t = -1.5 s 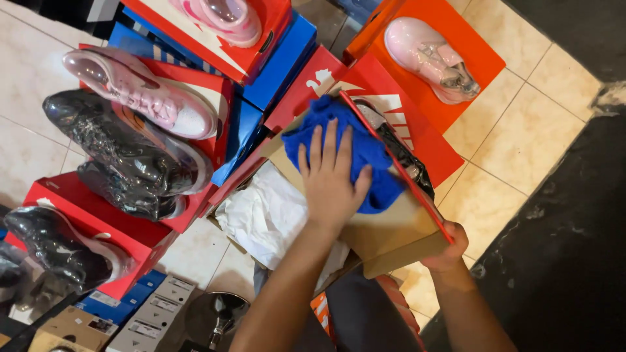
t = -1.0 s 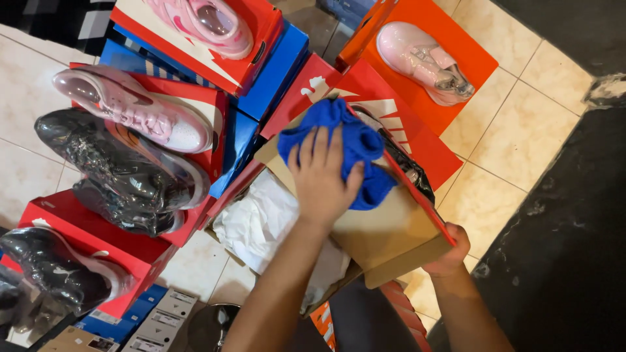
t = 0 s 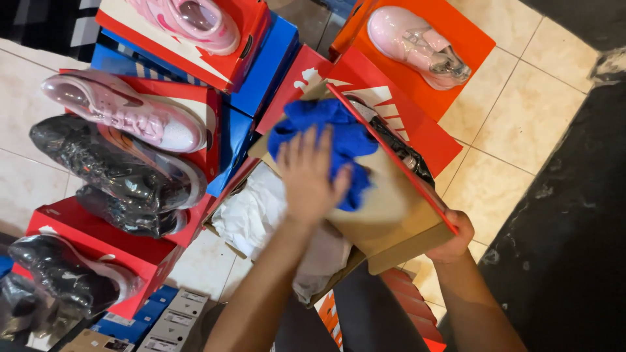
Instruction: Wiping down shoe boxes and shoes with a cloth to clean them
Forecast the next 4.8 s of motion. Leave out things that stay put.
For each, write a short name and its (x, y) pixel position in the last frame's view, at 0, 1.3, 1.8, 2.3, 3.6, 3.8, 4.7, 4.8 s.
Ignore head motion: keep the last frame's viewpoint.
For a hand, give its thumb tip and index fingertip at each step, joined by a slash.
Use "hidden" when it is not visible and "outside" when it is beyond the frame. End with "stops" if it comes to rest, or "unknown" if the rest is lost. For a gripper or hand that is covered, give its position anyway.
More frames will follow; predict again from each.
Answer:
blue cloth: (328, 142) outside (240, 259) (255, 288) outside outside outside outside
red Puma shoe box: (337, 203) (290, 245) (297, 232) (346, 267) outside outside outside outside
left hand: (356, 174)/(340, 139) outside/(255, 345) (242, 235)/(213, 196) (260, 265)/(254, 246) outside outside outside outside
right hand: (450, 216)/(419, 182) (323, 348)/(313, 294) (328, 265)/(371, 257) (403, 326)/(419, 292) outside outside outside/(342, 350) outside/(328, 333)

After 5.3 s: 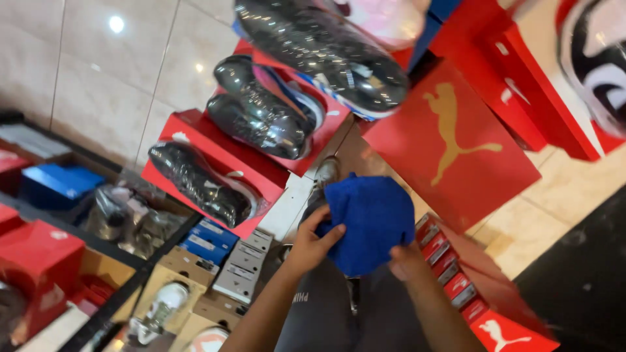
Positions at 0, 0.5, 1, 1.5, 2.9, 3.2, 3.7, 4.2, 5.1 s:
blue cloth: (369, 221) (389, 227) (482, 203) (441, 110) outside hidden hidden outside hidden
plastic-wrapped black and orange sneaker: (321, 54) (321, 54) (321, 54) (371, 61) hidden hidden hidden hidden outside
left hand: (348, 231)/(342, 207) (375, 244)/(367, 227) (306, 164)/(308, 169) (309, 15)/(298, 12) outside outside outside outside outside
right hand: (392, 248)/(388, 218) (389, 251)/(398, 221) (497, 220)/(506, 190) (452, 95)/(437, 101) outside unknown

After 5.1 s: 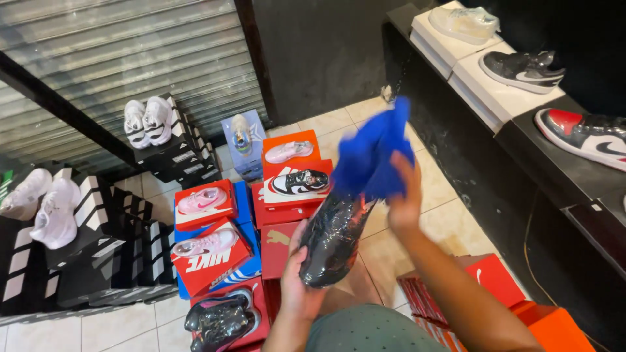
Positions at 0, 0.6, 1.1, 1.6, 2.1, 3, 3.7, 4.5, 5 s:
blue cloth: (374, 156) (367, 165) (424, 175) (323, 199) (359, 182) (328, 194) (372, 204) (335, 160) (332, 166)
plastic-wrapped black and orange sneaker: (337, 227) (370, 227) (337, 197) (327, 172) (318, 224) (340, 253) (337, 232) (341, 234) (350, 238)
left hand: (304, 251)/(308, 222) (313, 245)/(328, 227) (310, 239)/(299, 209) (320, 244)/(297, 216) (283, 205)/(266, 186) (324, 224)/(323, 206) (306, 219)/(317, 202) (316, 227)/(310, 204) (299, 215)/(290, 197)
right hand: (386, 184)/(387, 165) (401, 161)/(388, 166) (402, 206)/(396, 183) (344, 243)/(334, 212) (360, 218)/(353, 198) (363, 226)/(345, 200) (369, 228)/(351, 227) (354, 209)/(341, 167) (349, 215)/(343, 182)

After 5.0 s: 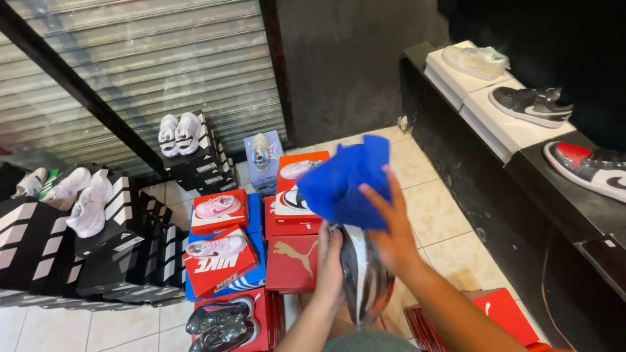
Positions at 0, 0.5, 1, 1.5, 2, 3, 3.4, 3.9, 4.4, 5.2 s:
blue cloth: (347, 184) (364, 275) (502, 330) outside outside outside outside outside outside outside
plastic-wrapped black and orange sneaker: (362, 256) (359, 201) (453, 304) outside outside outside stops
left hand: (313, 230)/(306, 213) (347, 233)/(333, 211) (472, 321)/(456, 277) outside outside outside/(448, 345) outside outside outside outside
right hand: (362, 233)/(357, 199) (385, 298)/(389, 273) (482, 348)/(469, 331) outside outside outside outside outside outside outside

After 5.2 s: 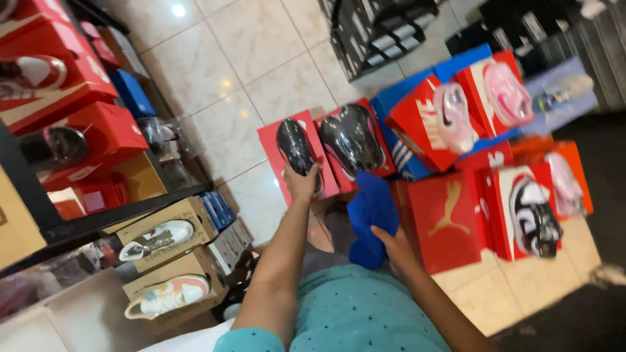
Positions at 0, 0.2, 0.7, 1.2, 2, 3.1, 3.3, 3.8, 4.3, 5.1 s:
blue cloth: (372, 219) (369, 213) (367, 199) (431, 201) (360, 184) (482, 253) (498, 244) (502, 204) (509, 195) (509, 186)
plastic-wrapped black Puma sneaker: (297, 152) (286, 159) (327, 198) (391, 139) (436, 65) stops
red Puma shoe box: (295, 159) (295, 159) (295, 159) (295, 159) (311, 139) (422, 205) (447, 190) (446, 178) (458, 185) (444, 187)
left hand: (316, 162)/(286, 161) (307, 170)/(279, 172) (337, 213)/(310, 202) (409, 158)/(376, 146) (324, 92)/(306, 78) (435, 157)/(439, 133) (464, 153)/(466, 132) (469, 139)/(464, 129) stops
right hand: (370, 226)/(379, 214) (368, 225)/(373, 212) (365, 211)/(370, 200) (420, 213)/(434, 203) (359, 187)/(361, 189) (462, 245)/(459, 249) (483, 240)/(485, 243) (475, 188)/(494, 179) (490, 183)/(512, 179) (504, 170)/(493, 166)

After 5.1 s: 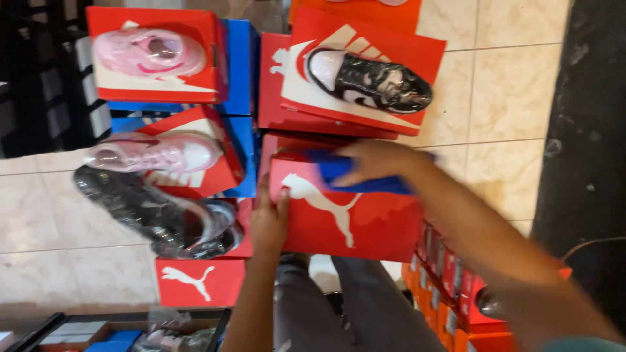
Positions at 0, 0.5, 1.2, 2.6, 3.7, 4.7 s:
blue cloth: (370, 174) (406, 182) (405, 196) (416, 194) (313, 238) (320, 267)
red Puma shoe box: (342, 207) (343, 209) (332, 204) (337, 203) (348, 191) (349, 200)
left hand: (286, 190)/(267, 176) (284, 193)/(267, 176) (268, 183)/(269, 166) (291, 188)/(267, 172) stops
right hand: (337, 187)/(336, 165) (377, 192)/(381, 164) (371, 198)/(393, 161) (406, 186)/(408, 180) (307, 216)/(321, 214) (338, 218)/(316, 202)

